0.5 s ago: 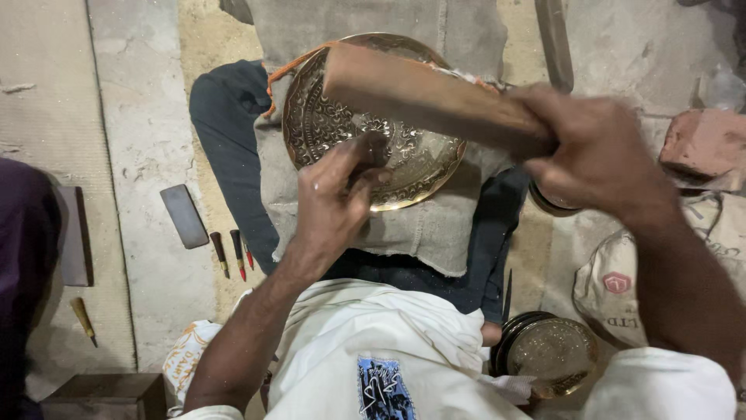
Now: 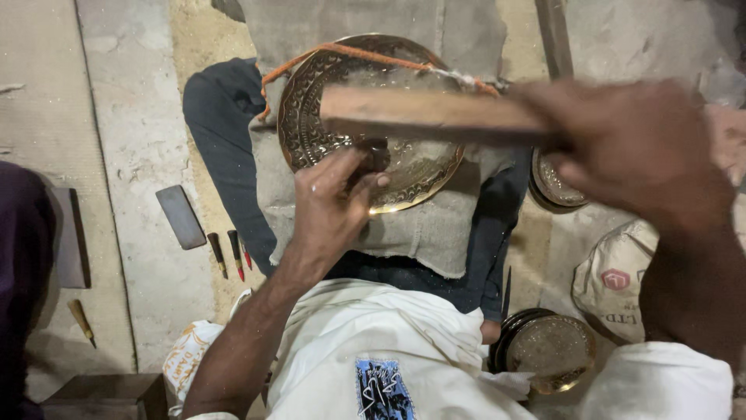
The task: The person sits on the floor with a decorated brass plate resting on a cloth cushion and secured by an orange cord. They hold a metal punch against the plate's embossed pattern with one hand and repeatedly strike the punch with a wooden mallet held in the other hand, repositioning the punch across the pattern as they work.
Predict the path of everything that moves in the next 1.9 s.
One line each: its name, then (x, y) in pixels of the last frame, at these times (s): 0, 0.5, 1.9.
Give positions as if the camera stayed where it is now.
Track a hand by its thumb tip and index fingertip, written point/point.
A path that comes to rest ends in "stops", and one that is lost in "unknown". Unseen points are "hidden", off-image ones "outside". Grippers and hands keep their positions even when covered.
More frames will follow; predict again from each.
wooden bar mallet: (445, 117) (439, 104) (433, 129)
right hand: (542, 145)/(519, 107) (530, 152)/(511, 94) (511, 175)/(502, 127)

